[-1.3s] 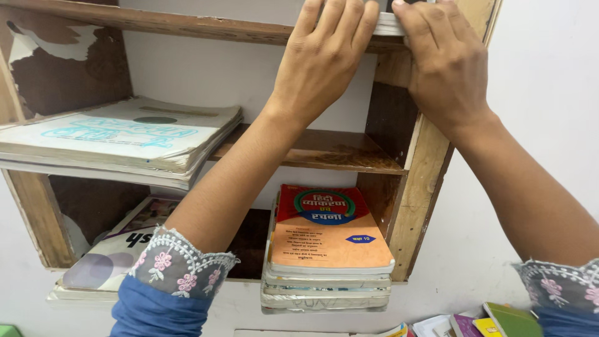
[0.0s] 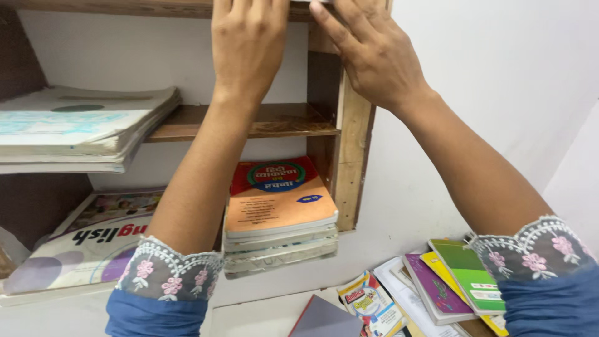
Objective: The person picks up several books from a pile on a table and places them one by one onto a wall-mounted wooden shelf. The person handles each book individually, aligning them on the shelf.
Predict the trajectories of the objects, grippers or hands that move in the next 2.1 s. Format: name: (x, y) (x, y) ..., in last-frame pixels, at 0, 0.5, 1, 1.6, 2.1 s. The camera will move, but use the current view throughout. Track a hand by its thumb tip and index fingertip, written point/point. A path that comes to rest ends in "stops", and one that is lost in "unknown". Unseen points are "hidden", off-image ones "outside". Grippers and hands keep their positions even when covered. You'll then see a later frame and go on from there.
left hand: (266, 8)/outside (380, 105)/(415, 75) (453, 239)/(458, 215) (452, 283)/(453, 255) (466, 306)/(463, 278)
right hand: (345, 41)/(326, 13) (505, 155)/(501, 136) (589, 256)/(580, 243) (543, 291)/(536, 280) (516, 305)/(510, 295)

